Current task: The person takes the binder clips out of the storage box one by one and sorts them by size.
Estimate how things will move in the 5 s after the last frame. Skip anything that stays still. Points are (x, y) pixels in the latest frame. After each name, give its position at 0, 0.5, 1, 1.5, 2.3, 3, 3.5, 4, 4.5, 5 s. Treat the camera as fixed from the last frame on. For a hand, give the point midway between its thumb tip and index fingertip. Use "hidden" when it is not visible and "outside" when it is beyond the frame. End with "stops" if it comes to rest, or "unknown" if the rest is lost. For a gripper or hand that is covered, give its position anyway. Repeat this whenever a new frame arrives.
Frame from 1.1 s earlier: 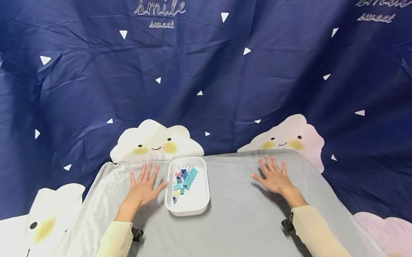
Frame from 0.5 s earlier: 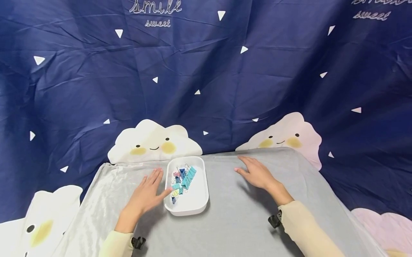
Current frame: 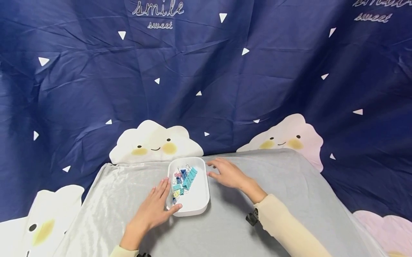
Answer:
large teal binder clip: (187, 183) (187, 183) (187, 183) (184, 188) (187, 187) (188, 184) (192, 180) (203, 175) (213, 170) (223, 166)
right hand: (211, 168) (197, 173) (194, 179) (192, 185) (193, 182) (194, 180) (200, 176) (210, 170) (220, 167) (231, 163)

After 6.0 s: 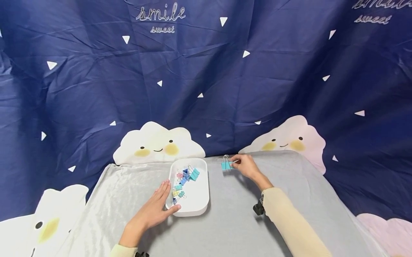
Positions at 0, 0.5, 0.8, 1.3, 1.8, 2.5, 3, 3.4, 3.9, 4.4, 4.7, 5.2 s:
right hand: (235, 162) (232, 165) (232, 167) (232, 168) (232, 168) (232, 166) (231, 163) (227, 159) (219, 158) (205, 161) (197, 164) (188, 171)

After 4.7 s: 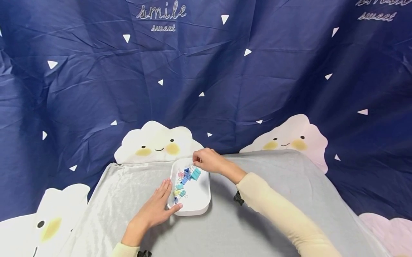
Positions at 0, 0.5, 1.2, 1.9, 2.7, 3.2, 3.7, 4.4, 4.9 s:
large blue binder clip: (187, 173) (187, 173) (187, 176) (189, 176) (189, 175) (189, 174) (189, 172) (193, 169) (199, 165)
right hand: (198, 164) (190, 170) (190, 169) (195, 174) (194, 171) (192, 170) (193, 168) (198, 164) (205, 160)

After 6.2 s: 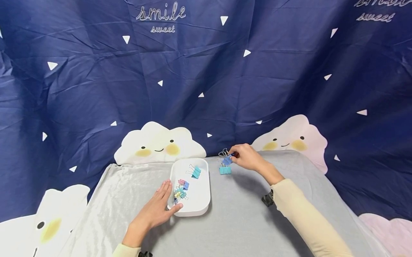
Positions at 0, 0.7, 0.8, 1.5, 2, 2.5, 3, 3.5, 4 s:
large blue binder clip: (227, 160) (238, 160) (240, 161) (242, 165) (241, 167) stops
right hand: (234, 156) (246, 157) (247, 158) (249, 162) (249, 164) stops

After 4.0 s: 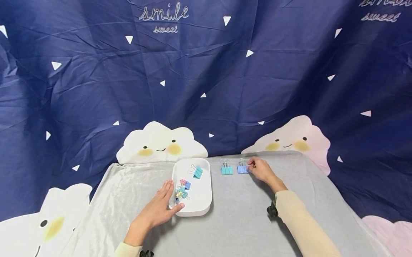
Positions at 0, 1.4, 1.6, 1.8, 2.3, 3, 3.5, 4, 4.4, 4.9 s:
large teal binder clip: (198, 173) (198, 173) (198, 173) (198, 173) (198, 173) (198, 173) (196, 177) (195, 180) (191, 180) (192, 178)
right hand: (253, 166) (222, 156) (217, 157) (211, 159) (202, 163) (198, 164) (195, 169) (201, 176) stops

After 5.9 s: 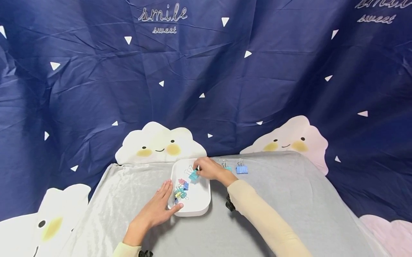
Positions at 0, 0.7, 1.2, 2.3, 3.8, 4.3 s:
large teal binder clip: (194, 176) (197, 171) (205, 168) (235, 161) (258, 168) (257, 168)
right hand: (199, 171) (205, 168) (212, 164) (245, 159) (267, 165) (265, 166)

